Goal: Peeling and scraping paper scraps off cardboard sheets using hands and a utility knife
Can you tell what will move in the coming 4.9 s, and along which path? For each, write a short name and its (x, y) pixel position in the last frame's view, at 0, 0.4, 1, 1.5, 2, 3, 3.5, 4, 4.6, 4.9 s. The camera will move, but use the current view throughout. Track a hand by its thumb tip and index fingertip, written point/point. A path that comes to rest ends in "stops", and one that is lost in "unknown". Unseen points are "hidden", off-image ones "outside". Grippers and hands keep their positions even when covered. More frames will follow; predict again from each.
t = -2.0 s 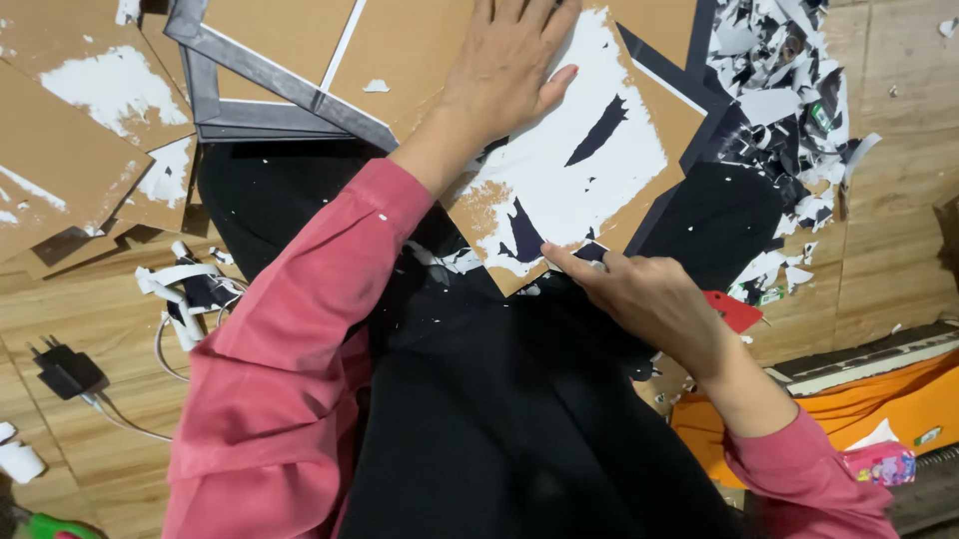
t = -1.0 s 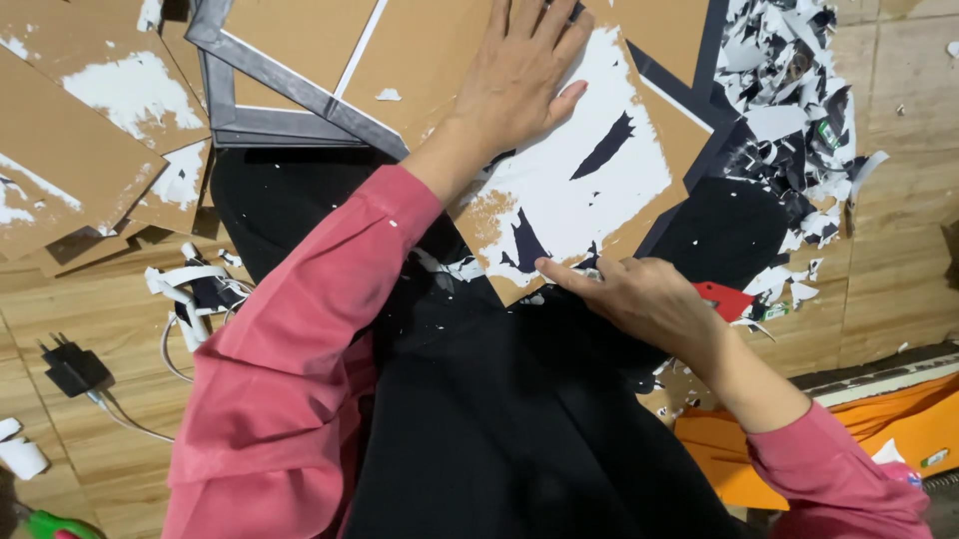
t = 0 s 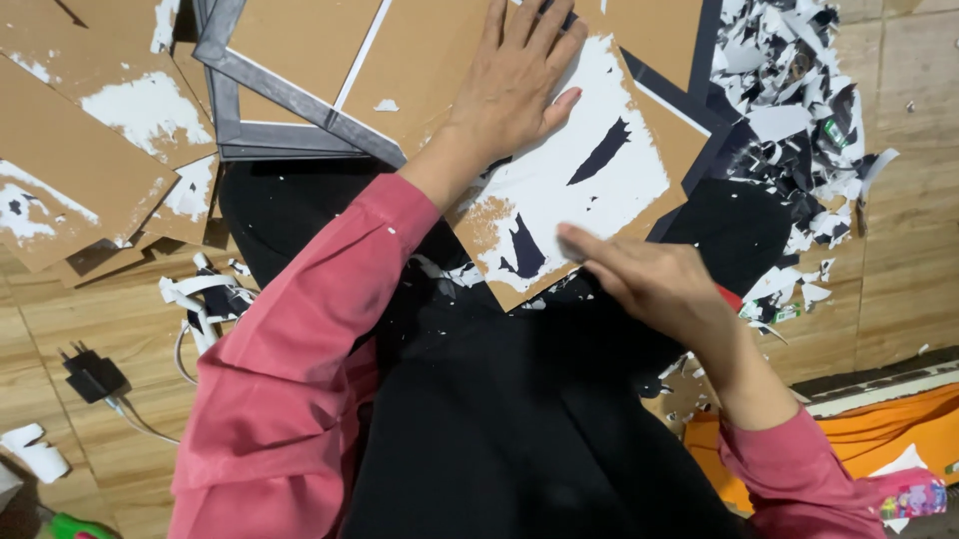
square cardboard sheet with white paper residue: (551, 171) (551, 170) (552, 167) (554, 166) (551, 155) (590, 160) (585, 152) (574, 146) stops
red utility knife: (655, 275) (645, 298) (708, 262) (628, 329) (624, 317) (704, 287) (681, 260) (674, 257) (696, 257) (689, 252)
left hand: (581, 93)/(579, 26) (583, 91)/(581, 24) (581, 91)/(582, 24) (582, 91)/(583, 20) (593, 87)/(578, 19) (616, 121)/(613, 11) (612, 95)/(613, 1) (605, 93)/(608, 1) (602, 93)/(610, 10) (602, 98)/(611, 16)
right hand: (593, 262)/(565, 225) (577, 294)/(549, 253) (685, 230)/(682, 185) (603, 306)/(610, 252) (598, 297)/(604, 249) (682, 265)/(688, 210) (665, 234)/(678, 188) (663, 228)/(667, 182) (675, 235)/(688, 179) (679, 211)/(683, 163)

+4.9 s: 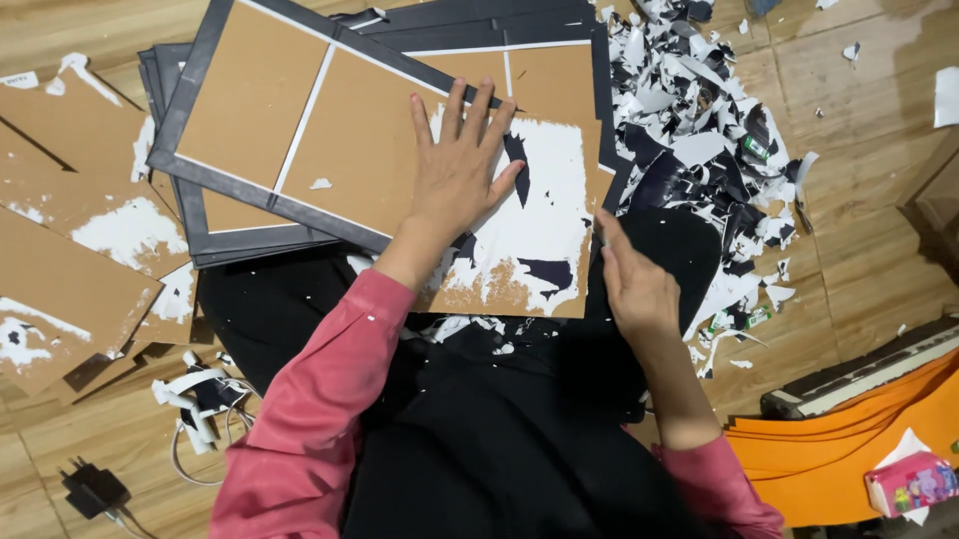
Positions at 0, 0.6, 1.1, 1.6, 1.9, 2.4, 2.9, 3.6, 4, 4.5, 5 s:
square cardboard sheet with white paper residue: (503, 213) (501, 221) (499, 219) (506, 228) (508, 226) (512, 227) (511, 227) (509, 227) (503, 233) (498, 228) (486, 246)
red utility knife: (626, 284) (627, 307) (622, 299) (616, 322) (602, 320) (612, 319) (604, 318) (593, 324) (598, 336) (609, 335) (625, 336)
left hand: (522, 164)/(513, 100) (523, 173)/(519, 109) (521, 172)/(518, 112) (528, 188)/(526, 127) (527, 188)/(524, 127) (529, 187)/(524, 128) (529, 186)/(527, 128) (529, 188)/(527, 129) (528, 162)/(505, 141) (519, 125)/(478, 159) (482, 95)/(455, 135)
right hand: (610, 249)/(604, 207) (603, 288)/(594, 245) (599, 278)/(593, 234) (589, 310)/(585, 260) (584, 302)/(578, 262) (604, 298)/(598, 253) (597, 290)/(595, 247) (589, 302)/(583, 261) (605, 288)/(591, 254) (617, 283)/(598, 242) (626, 280)/(601, 251)

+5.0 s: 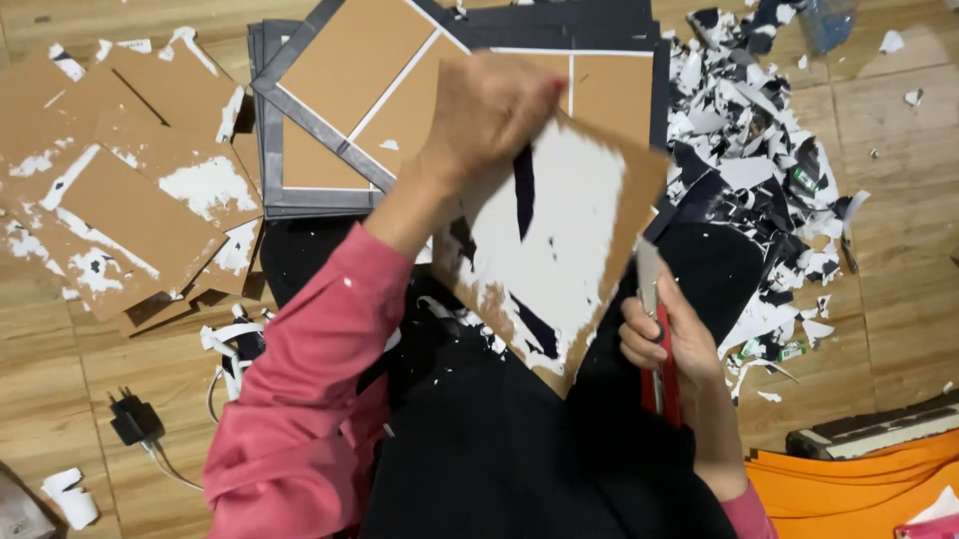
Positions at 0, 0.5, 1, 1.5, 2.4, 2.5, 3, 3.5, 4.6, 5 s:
square cardboard sheet with white paper residue: (536, 225) (452, 213) (437, 255) (471, 151) (526, 218) (535, 212) (535, 209) (546, 212) (541, 219) (539, 218)
red utility knife: (656, 332) (649, 333) (643, 318) (681, 298) (722, 311) (719, 311) (655, 296) (621, 338) (622, 317) (611, 332)
left hand: (557, 79)/(523, 118) (291, 143)/(379, 123) (381, 258)/(386, 247) (383, 167)/(394, 164) (452, 203)/(495, 183) (412, 187)/(432, 139) (463, 272)/(460, 280) (488, 282)/(486, 286) (492, 295)/(487, 305) (492, 293)/(484, 305)
right hand: (662, 278)/(640, 249) (654, 286)/(628, 259) (645, 287)/(642, 249) (648, 274)/(644, 242) (736, 281)/(728, 244) (722, 284)/(715, 254) (631, 280)/(656, 252) (593, 324)/(594, 277) (571, 306)/(557, 263) (568, 307)/(535, 279)

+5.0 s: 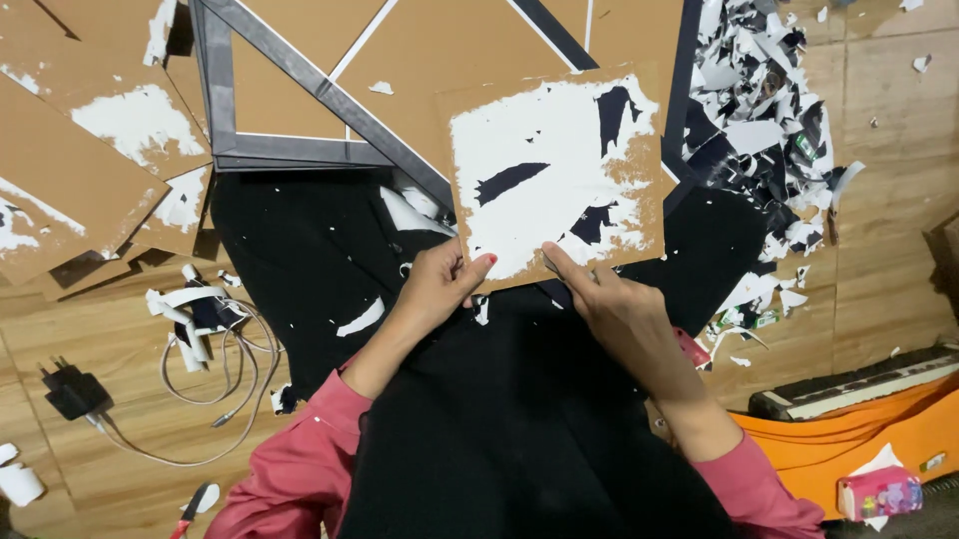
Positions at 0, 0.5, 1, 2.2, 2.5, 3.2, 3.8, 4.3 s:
red utility knife: (626, 311) (636, 287) (630, 288) (642, 264) (633, 278) (598, 315) (657, 271) (609, 295)
right hand: (580, 280)/(545, 247) (584, 270)/(570, 229) (578, 265)/(537, 237) (585, 247)/(553, 211) (571, 271)/(531, 243) (536, 312)/(513, 267) (641, 243)/(637, 196) (574, 287)/(561, 240)

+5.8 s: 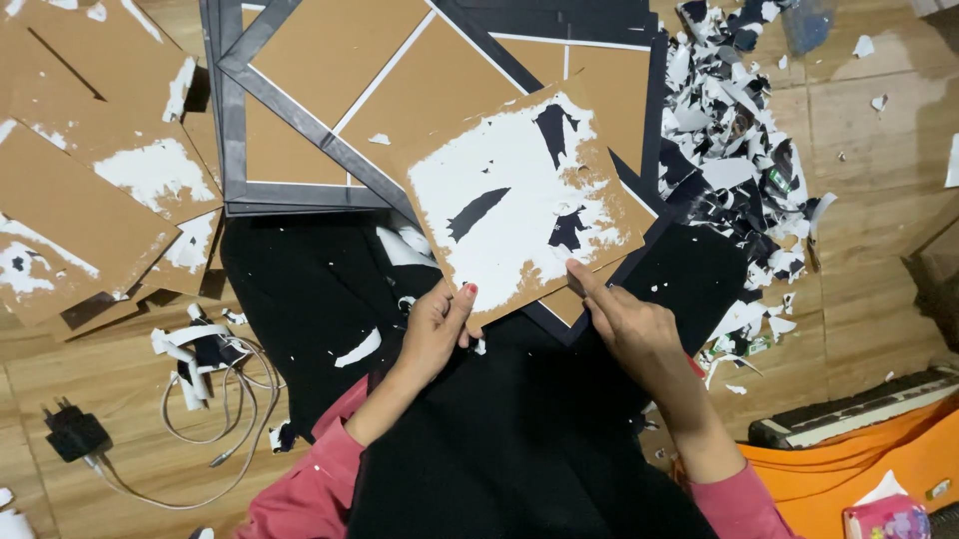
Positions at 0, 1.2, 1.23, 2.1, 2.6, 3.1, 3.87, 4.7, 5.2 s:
square cardboard sheet with white paper residue: (517, 202) (511, 207) (512, 207) (513, 217) (517, 218) (511, 224) (514, 214) stops
red utility knife: (635, 326) (679, 310) (673, 315) (656, 320) (649, 315) (647, 307) (568, 232) (517, 232) (517, 232)
left hand: (472, 285)/(478, 305) (462, 287)/(463, 310) (462, 287)/(463, 310) (435, 233)/(436, 223) (576, 299)/(597, 245) (571, 218)/(569, 155) (488, 232)/(504, 215) (321, 40)/outside (314, 121)/(267, 70)
right hand: (587, 307)/(569, 265) (649, 282)/(637, 239) (638, 290)/(627, 244) (633, 301)/(632, 249) (650, 291)/(627, 258) (652, 283)/(627, 253) (525, 216)/(534, 147) (362, 23)/outside (395, 3)/outside

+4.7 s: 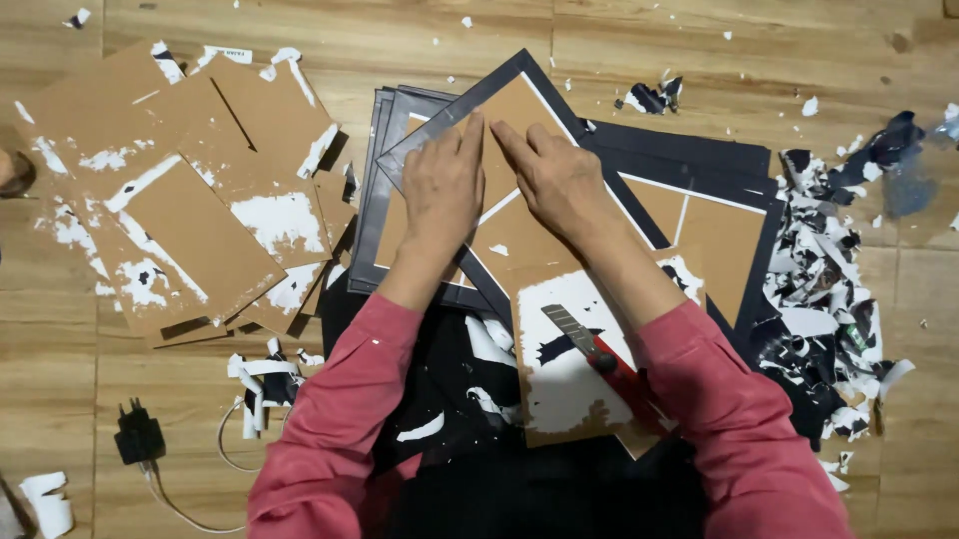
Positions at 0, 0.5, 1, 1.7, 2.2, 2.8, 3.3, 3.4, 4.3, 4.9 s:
red utility knife: (607, 364) (607, 364) (607, 364) (607, 364) (607, 364) (607, 364) (618, 354) (615, 350) (697, 396) (567, 435)
left hand: (472, 157)/(477, 112) (445, 222)/(419, 175) (412, 251)/(376, 196) (517, 403)/(492, 350) (540, 456)/(519, 416) outside/(611, 478) (567, 521)/(542, 514) (564, 521)/(537, 515) (563, 429)/(566, 394) (539, 380)/(520, 403)
right hand: (516, 157)/(499, 125) (541, 133)/(547, 88) (646, 173)/(629, 139) (745, 290)/(738, 266) (754, 417)/(734, 381) (656, 485)/(635, 445) (584, 419)/(634, 365) (584, 405)/(634, 357) (693, 416)/(722, 381) (575, 457)/(558, 423)

